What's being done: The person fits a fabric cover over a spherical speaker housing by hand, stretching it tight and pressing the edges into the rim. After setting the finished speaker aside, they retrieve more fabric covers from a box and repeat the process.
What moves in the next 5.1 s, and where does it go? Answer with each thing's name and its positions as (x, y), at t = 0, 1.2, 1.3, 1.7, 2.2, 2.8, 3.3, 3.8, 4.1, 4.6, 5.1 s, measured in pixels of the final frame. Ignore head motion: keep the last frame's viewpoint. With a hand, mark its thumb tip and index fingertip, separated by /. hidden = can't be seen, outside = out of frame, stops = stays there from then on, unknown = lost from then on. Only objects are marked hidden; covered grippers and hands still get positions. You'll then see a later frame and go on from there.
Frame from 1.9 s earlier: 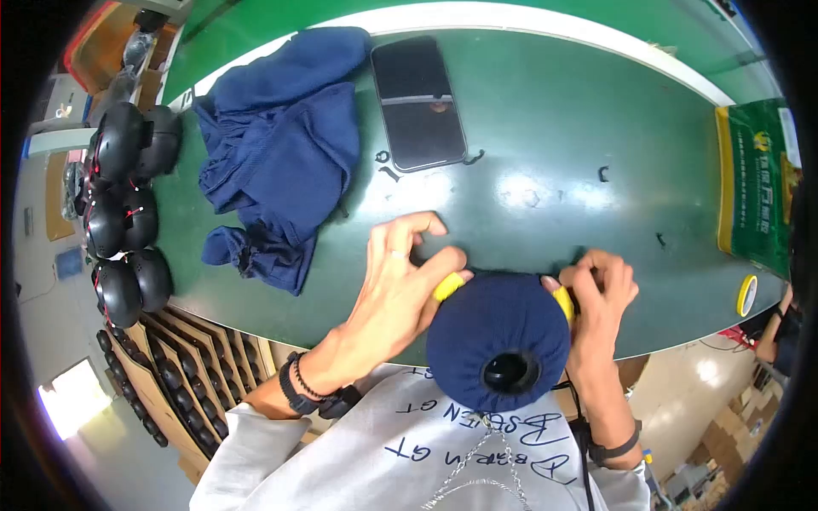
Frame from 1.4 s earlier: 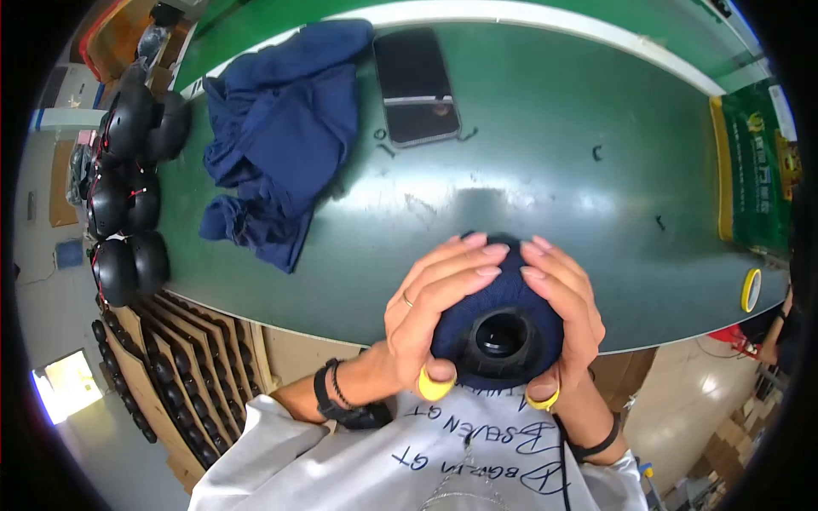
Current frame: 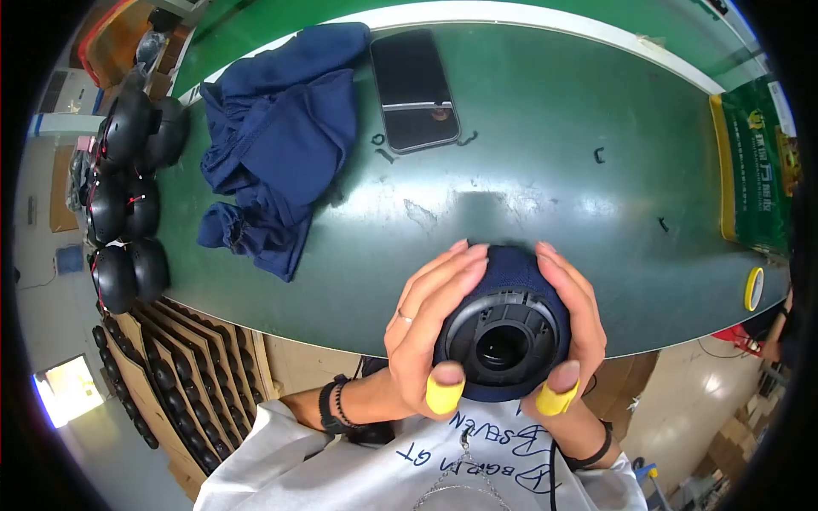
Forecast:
black spherical speaker housing: (502, 330) (491, 316) (490, 311) (493, 271) (484, 236) (504, 217) (524, 213) (582, 20) outside outside outside
navy fabric cover: (504, 281) (495, 273) (493, 268) (497, 236) (489, 234) (504, 215) (524, 211) (575, 23) outside outside outside
black spherical speaker housing: (127, 125) (127, 125) (127, 125) (127, 125) (127, 125) (127, 125) (127, 125) (127, 125) (125, 124) (260, 185) (514, 303)
left hand: (465, 383)/(475, 262) (478, 341)/(494, 266) (479, 325)/(501, 259) (473, 303)/(513, 255) (474, 342)/(460, 264) (459, 370)/(454, 334) (509, 295)/(510, 211) (137, 224)/(106, 193) (134, 133)/(104, 140) (270, 317)/(192, 300) (242, 267)/(193, 251)
right hand: (573, 385)/(545, 260) (576, 346)/(541, 264) (565, 337)/(543, 263) (560, 322)/(539, 261) (605, 388)/(611, 318) (525, 397)/(618, 357) (648, 311)/(605, 261) (579, 41)/outside outside (369, 429)/(398, 84) (510, 350)/(528, 336)

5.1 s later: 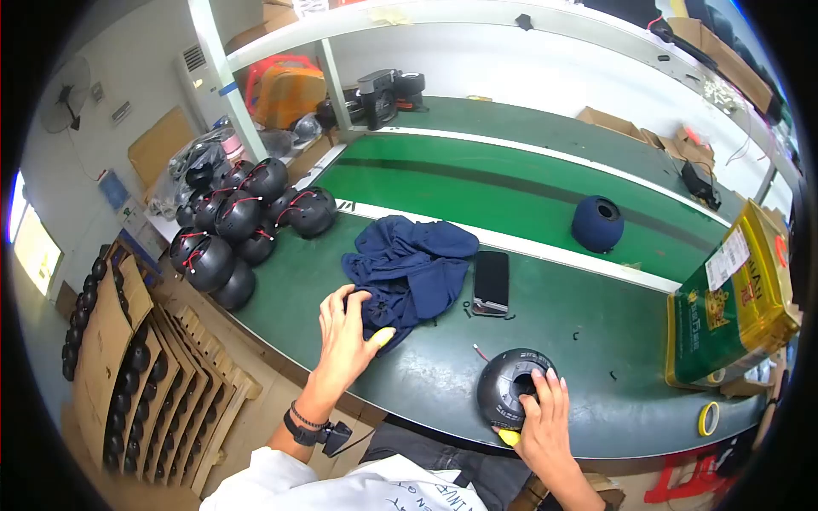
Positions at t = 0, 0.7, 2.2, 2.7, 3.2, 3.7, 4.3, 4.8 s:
black spherical speaker housing: (518, 390) (523, 382) (523, 382) (523, 382) (523, 382) (523, 382) (523, 382) (501, 420)
navy fabric cover: (380, 313) (504, 368) (506, 396) (506, 436) (521, 457) (485, 478) (496, 466) (486, 465)
left hand: (384, 326)/(366, 300) (481, 360)/(466, 321) (483, 360)/(500, 360) (478, 387)/(509, 384) (499, 405)/(516, 415) (448, 480)/(449, 473) (443, 476)/(461, 470) (463, 459)/(485, 455)
right hand: (509, 422)/(525, 395) (517, 399)/(530, 377) (543, 426)/(543, 394) (562, 454)/(533, 441) (587, 466)/(541, 439) outside/(501, 510) (513, 502)/(513, 489) (498, 480)/(499, 473)

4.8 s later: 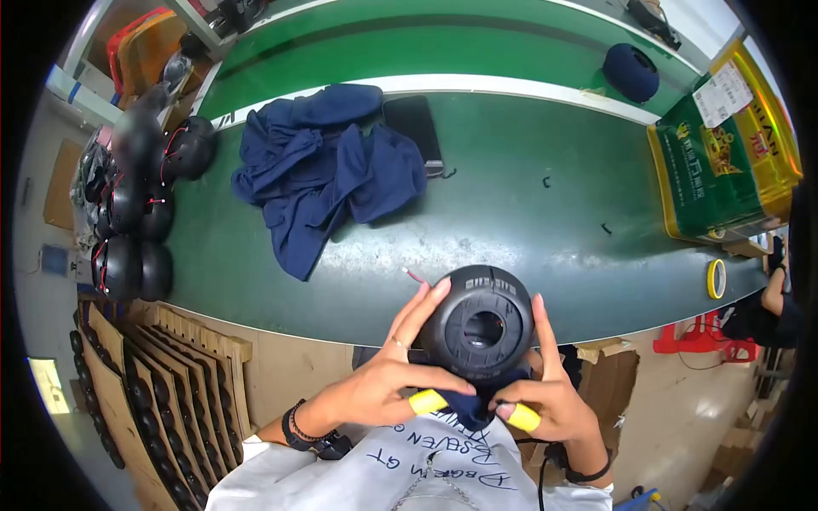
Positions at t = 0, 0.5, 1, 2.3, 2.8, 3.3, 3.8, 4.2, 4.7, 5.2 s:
black spherical speaker housing: (477, 323) (475, 336) (475, 336) (483, 324) (491, 301) (487, 294) (484, 345) (488, 299) (490, 306) (486, 300)
navy fabric cover: (473, 401) (480, 436) (461, 398) (475, 373) (484, 331) (483, 316) (484, 327) (488, 281) (489, 286) (483, 275)
left hand: (441, 396)/(467, 386) (420, 446)/(442, 435) (403, 411)/(423, 399) (435, 359)/(422, 337) (439, 305)/(426, 297) (439, 284)/(427, 284) (442, 303)/(437, 292) (442, 335)/(459, 259) (450, 356)/(475, 279) (435, 326)/(461, 274)
right hand: (496, 410)/(494, 401) (521, 463)/(512, 453) (497, 422)/(502, 405) (518, 375)/(539, 357) (523, 334)/(545, 321) (529, 309)/(544, 305) (536, 298)/(542, 286) (531, 356)/(536, 261) (542, 352)/(507, 274) (548, 302)/(501, 258)

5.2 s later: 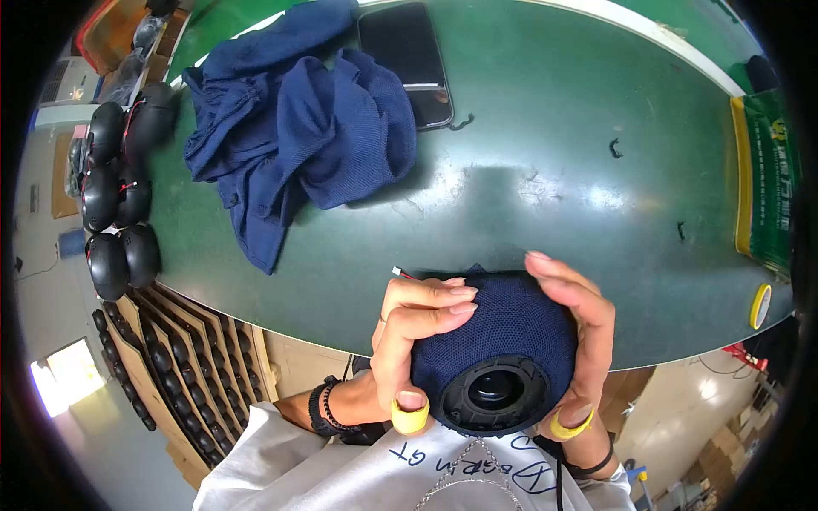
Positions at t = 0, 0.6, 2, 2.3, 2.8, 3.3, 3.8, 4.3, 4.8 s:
black spherical speaker housing: (493, 362) (491, 381) (490, 399) (486, 408) (490, 409) (488, 391) (484, 408) (492, 409) (494, 399)
navy fabric cover: (493, 335) (492, 346) (494, 357) (490, 360) (493, 358) (489, 345) (489, 378) (498, 380) (502, 365)
left hand: (400, 419)/(463, 309) (419, 399)/(474, 290) (403, 391)/(480, 309) (428, 444)/(475, 318) (428, 440)/(463, 318) (411, 384)/(479, 299) (428, 385)/(480, 309) (443, 410)/(468, 319) (453, 442)/(466, 337)
right hand: (574, 436)/(531, 284) (606, 394)/(526, 280) (591, 430)/(517, 294) (520, 479)/(524, 317) (520, 477)/(534, 325) (544, 468)/(526, 310) (569, 439)/(538, 321) (552, 444)/(583, 317) (499, 447)/(563, 332)

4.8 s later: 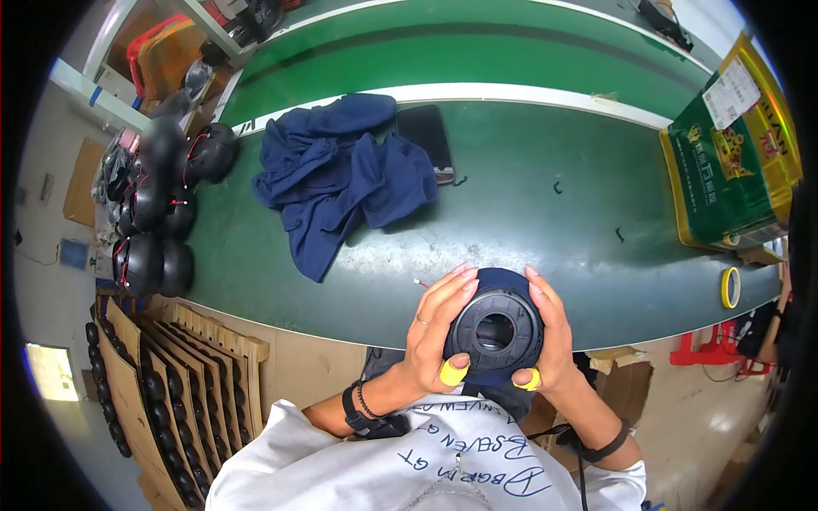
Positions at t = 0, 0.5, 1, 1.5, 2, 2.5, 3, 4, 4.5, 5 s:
black spherical speaker housing: (493, 328) (495, 329) (485, 339) (503, 256) (505, 256) (523, 54) (498, 18) (600, 44) stops
navy fabric cover: (495, 300) (497, 315) (484, 333) (503, 256) (506, 256) (519, 60) (497, 22) (599, 48) stops
black spherical speaker housing: (212, 152) (212, 152) (212, 152) (212, 152) (212, 152) (212, 152) (214, 143) (494, 285) stops
navy fabric cover: hidden hidden hidden hidden hidden hidden hidden (366, 174) (416, 188) (509, 297)
navy fabric cover: hidden hidden hidden hidden hidden hidden hidden (396, 200) (402, 219) (422, 195)
left hand: (470, 354)/(470, 284) (488, 370)/(476, 284) (472, 368)/(457, 283) (440, 294)/(433, 270) (476, 250)/(464, 203) (276, 151)/(237, 114) (219, 168)/(197, 160) (348, 197)/(341, 179) (381, 226)/(346, 201) (441, 263)/(466, 262)
right hand: (505, 380)/(532, 285) (490, 386)/(543, 298) (514, 372)/(567, 291) (525, 347)/(560, 313) (571, 243)/(569, 237) (521, 102)/(552, 58) (489, 49)/(512, 0) (537, 256)/(560, 210) (463, 303)/(546, 218) (596, 295)/(583, 272)

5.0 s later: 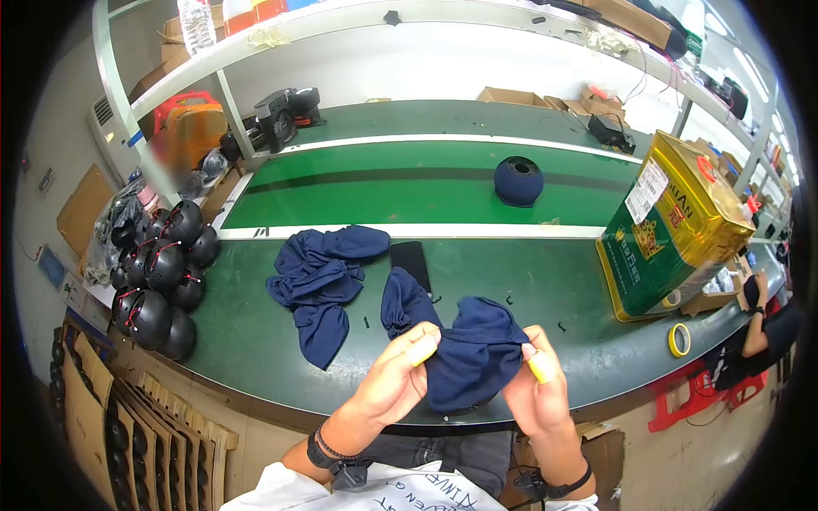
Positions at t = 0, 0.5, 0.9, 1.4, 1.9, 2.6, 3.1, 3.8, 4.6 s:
navy fabric cover: (473, 355) (478, 446) (454, 430) (464, 435) (463, 447) (460, 446) (471, 480) (475, 483) (472, 449)
left hand: (432, 337)/(446, 338) (460, 403)/(469, 407) (422, 459)/(427, 446) (414, 456)/(413, 452) (418, 473)/(427, 467) (426, 488)/(441, 481) (424, 506)/(432, 498) (423, 499)/(431, 492) (425, 474)/(446, 469)
right hand: (526, 348)/(517, 338) (527, 489)/(473, 438) (484, 467)/(481, 459) (499, 466)/(495, 462) (502, 478)/(493, 470) (495, 458)/(485, 436) (475, 470)/(460, 463) (491, 496)/(482, 475) (517, 455)/(507, 429)

